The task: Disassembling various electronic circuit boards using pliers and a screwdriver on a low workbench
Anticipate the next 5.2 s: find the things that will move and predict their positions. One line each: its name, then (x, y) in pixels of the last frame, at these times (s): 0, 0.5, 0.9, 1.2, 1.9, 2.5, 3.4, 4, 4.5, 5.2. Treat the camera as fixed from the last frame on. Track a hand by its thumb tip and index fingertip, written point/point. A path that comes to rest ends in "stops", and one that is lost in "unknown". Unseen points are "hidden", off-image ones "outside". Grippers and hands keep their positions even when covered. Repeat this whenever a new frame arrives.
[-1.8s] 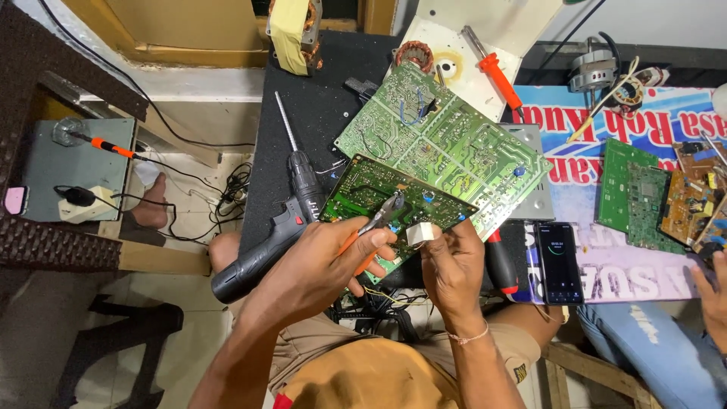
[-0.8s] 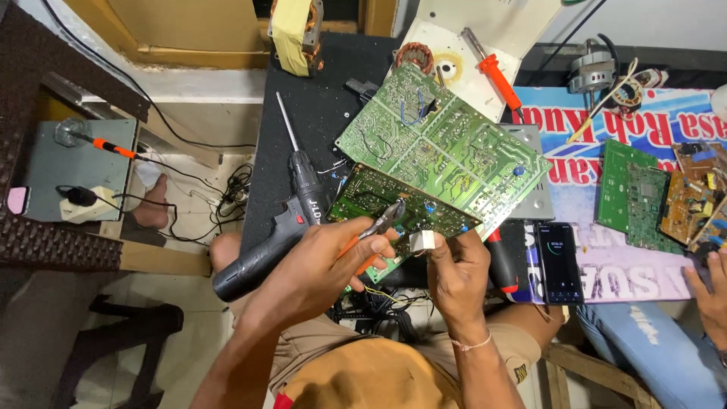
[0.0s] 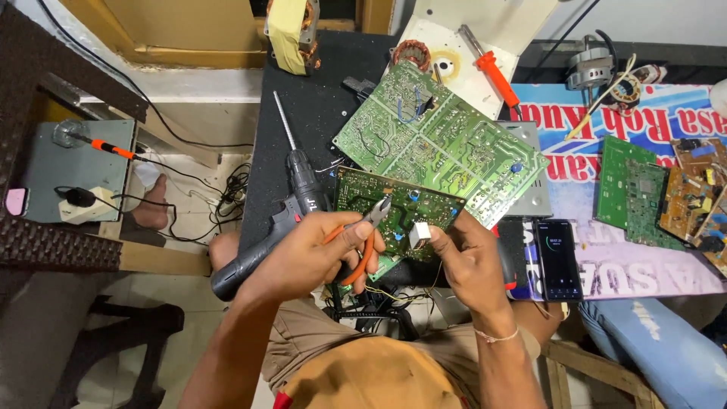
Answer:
dark green circuit board with small transformer: (398, 217) (395, 222) (396, 218) (391, 223) (395, 220) (406, 221) (401, 227) (403, 219) (413, 212) (430, 207)
orange-handled cutting pliers: (365, 229) (359, 228) (365, 227) (361, 228) (369, 222) (368, 234) (367, 235) (374, 225) (362, 213) (311, 187)
small blue capacitor: (413, 197) (407, 195) (410, 195) (405, 199) (406, 193) (422, 198) (410, 206) (418, 188) (426, 178) (451, 175)
small blue capacitor: (398, 236) (397, 244) (395, 239) (393, 246) (400, 240) (410, 241) (407, 244) (405, 240) (412, 231) (429, 227)
left hand: (365, 220)/(369, 254) (349, 212)/(357, 249) (376, 226)/(373, 262) (369, 228)/(365, 266) (370, 229)/(360, 232) (377, 246)/(368, 255) (374, 239)/(368, 267) (366, 213)/(380, 241) (357, 196)/(375, 222) (322, 191)/(325, 214)
right hand: (435, 232)/(426, 216) (430, 236)/(417, 221) (428, 235)/(420, 219) (422, 238)/(414, 219) (432, 232)/(423, 212) (441, 232)/(434, 211) (436, 240)/(426, 220) (438, 230)/(428, 215) (441, 217)/(432, 208) (460, 221)/(453, 214)

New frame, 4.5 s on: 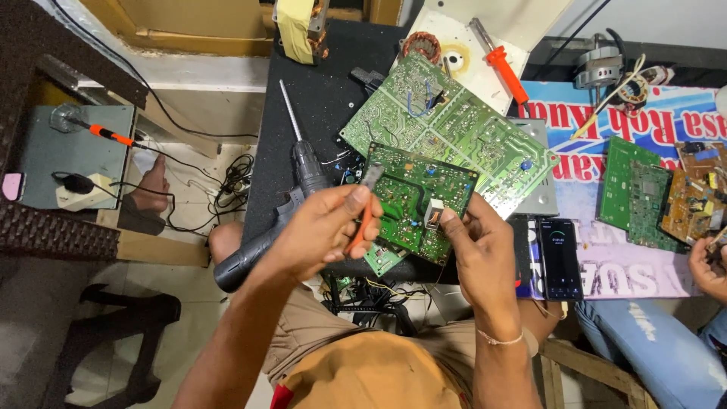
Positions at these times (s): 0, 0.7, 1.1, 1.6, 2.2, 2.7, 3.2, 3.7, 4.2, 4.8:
dark green circuit board with small transformer: (416, 204) (434, 199) (413, 213) (415, 213) (410, 221) (420, 206) (437, 211) (429, 213) (429, 215) (420, 213)
orange-handled cutting pliers: (365, 204) (314, 177) (352, 192) (360, 178) (347, 181) (334, 178) (364, 220) (394, 223) (389, 222) (380, 211)
small blue capacitor: (431, 170) (456, 168) (431, 181) (431, 182) (427, 181) (406, 163) (415, 175) (406, 180) (400, 183) (396, 176)
small blue capacitor: (415, 224) (433, 220) (414, 233) (416, 233) (420, 241) (437, 224) (451, 234) hidden hidden (427, 234)
left hand: (360, 187)/(378, 214) (324, 181)/(327, 205) (382, 189)/(368, 182) (376, 172)/(368, 171) (395, 197)/(359, 184) (370, 187)/(357, 201) (381, 231)/(397, 233) (398, 225)/(419, 234) (389, 222)/(413, 236) (386, 207)/(389, 240)
right hand: (444, 210)/(436, 201) (464, 214)/(456, 207) (446, 223)/(438, 199) (446, 221)/(439, 203) (450, 221)/(445, 187) (448, 257)/(462, 192) (446, 240)/(455, 220) (438, 247)/(444, 232) (439, 245)/(439, 242) (418, 242)/(431, 229)

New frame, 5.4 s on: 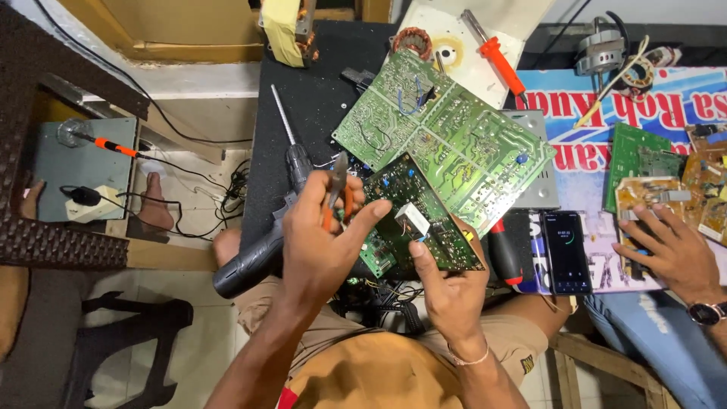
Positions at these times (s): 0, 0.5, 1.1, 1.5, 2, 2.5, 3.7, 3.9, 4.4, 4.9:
dark green circuit board with small transformer: (416, 217) (409, 215) (410, 205) (415, 202) (419, 202) (412, 201) (407, 198) (410, 203) (401, 205) (385, 218)
orange-handled cutting pliers: (335, 190) (349, 187) (329, 178) (375, 212) (344, 197) (349, 184) (382, 235) (384, 230) (363, 224) (355, 224)
small blue capacitor: (385, 182) (382, 175) (378, 167) (382, 170) (385, 167) (382, 164) (393, 173) (396, 179) (376, 184) (368, 183)
small blue capacitor: (421, 239) (414, 236) (422, 224) (430, 222) (428, 219) (422, 219) (431, 218) (433, 222) (424, 226) (454, 220)
left hand: (383, 207)/(358, 191) (380, 184)/(375, 173) (349, 181)/(362, 166) (368, 209)/(402, 218) (359, 198)/(378, 194) (373, 195)/(375, 171) (384, 240)/(420, 241) (388, 235)/(422, 237) (369, 226)/(394, 236) (354, 216)/(374, 244)
right hand: (416, 247)/(432, 219) (410, 248)/(424, 217) (418, 244)/(424, 232) (421, 230)/(432, 205) (416, 226)/(430, 207) (407, 230)/(414, 218) (434, 230)/(417, 236) (432, 233)/(406, 226) (417, 237)/(418, 205) (387, 252)/(380, 231)

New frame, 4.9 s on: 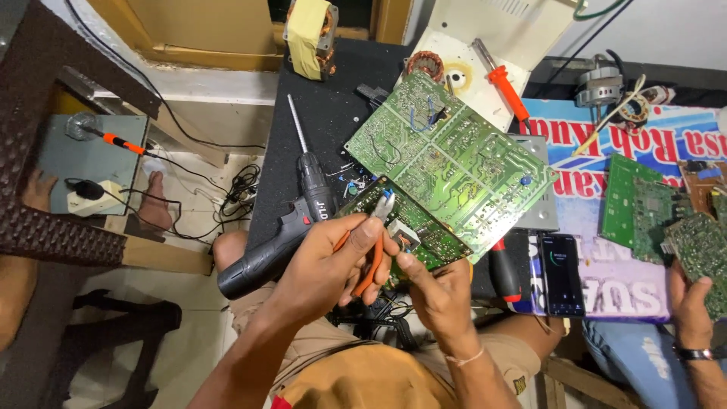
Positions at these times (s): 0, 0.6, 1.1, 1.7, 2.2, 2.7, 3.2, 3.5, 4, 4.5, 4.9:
dark green circuit board with small transformer: (400, 227) (488, 208) (476, 214) (429, 205) (419, 220) (414, 204) (416, 192) (414, 199) (417, 194) (413, 198) (429, 194)
orange-handled cutting pliers: (374, 231) (342, 191) (320, 178) (321, 175) (351, 168) (332, 163) (416, 248) (418, 250) (415, 245) (411, 239) (398, 236)
small blue capacitor: (389, 193) (358, 159) hidden hidden hidden hidden hidden hidden hidden hidden hidden
small blue capacitor: (466, 235) (503, 230) (491, 232) (443, 218) (434, 228) (431, 215) (428, 214) (434, 221) (429, 217) (428, 219) (412, 207)
left hand: (373, 223)/(390, 252) (345, 179)/(350, 208) (330, 183)/(332, 190) (372, 194)/(342, 175) (386, 192)/(372, 174) (348, 157)/(344, 150) (417, 241)/(436, 260) (417, 244)/(434, 264) (415, 240)/(428, 258) (415, 242)/(406, 250) (400, 233)/(414, 247)
right hand: (400, 260)/(395, 240) (488, 232)/(516, 201) (477, 239)/(500, 214) (443, 229)/(440, 225) (431, 241)/(430, 212) (469, 221)/(442, 212) (473, 229)/(459, 255) (474, 230)/(457, 244) (455, 235)/(436, 239) (452, 235)/(444, 261) (486, 224)/(459, 228)

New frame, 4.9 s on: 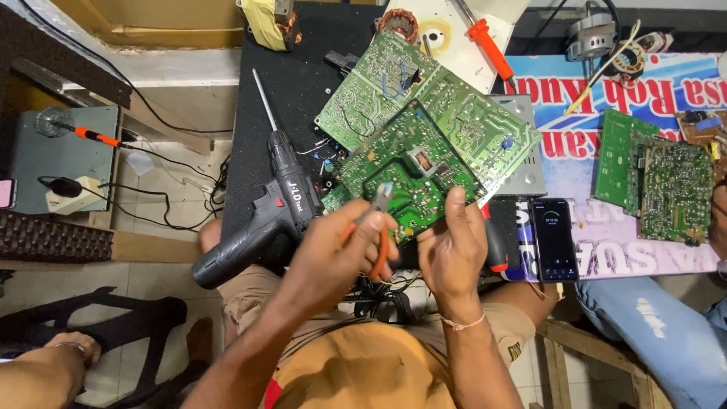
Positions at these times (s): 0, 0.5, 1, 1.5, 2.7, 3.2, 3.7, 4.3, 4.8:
dark green circuit board with small transformer: (407, 170) (441, 171) (429, 180) (420, 183) (421, 168) (413, 169) (433, 162) (436, 167) (420, 175)
orange-handled cutting pliers: (374, 218) (324, 183) (302, 193) (381, 236) (383, 263) (379, 260) (393, 256) (382, 259) (378, 257)
left hand: (375, 215)/(392, 228) (315, 163)/(336, 180) (312, 193)/(325, 187) (398, 250)/(404, 245) (388, 268)/(398, 285) (381, 257)/(387, 283) (400, 261)/(392, 273) (389, 255)/(391, 282) (384, 259)/(381, 286)
right hand: (468, 200)/(440, 206) (497, 197)/(476, 194) (487, 199)/(461, 186) (475, 196)/(455, 181) (442, 195)/(440, 171) (428, 201)/(443, 175) (463, 189)/(464, 169) (468, 197)/(474, 170) (447, 204)/(459, 168)

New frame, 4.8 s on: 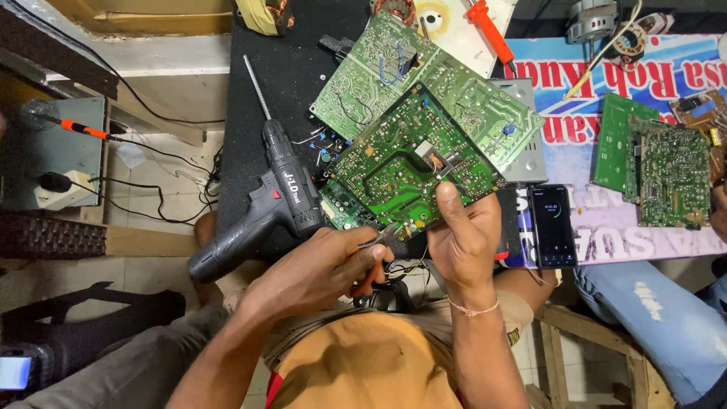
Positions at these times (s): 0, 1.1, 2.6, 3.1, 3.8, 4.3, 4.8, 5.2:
dark green circuit board with small transformer: (416, 161) (394, 176) (399, 178) (403, 185) (407, 167) stops
orange-handled cutting pliers: (374, 248) (380, 245) (380, 248) (384, 253) (380, 254) (379, 261) (388, 242) (395, 242)
left hand: (380, 250)/(377, 277) (382, 252)/(369, 270) (381, 262)/(376, 274) (393, 268)/(387, 286) (383, 269)/(377, 247) (386, 266)/(373, 238) (376, 257)/(368, 233) (373, 245)/(370, 243)
right hand: (444, 191)/(455, 153) (418, 178)/(414, 158) (420, 183)/(416, 168) (428, 185)/(424, 177) (439, 177)/(440, 151) (432, 174)/(436, 151) (422, 177)/(424, 157) (426, 177)/(425, 161)

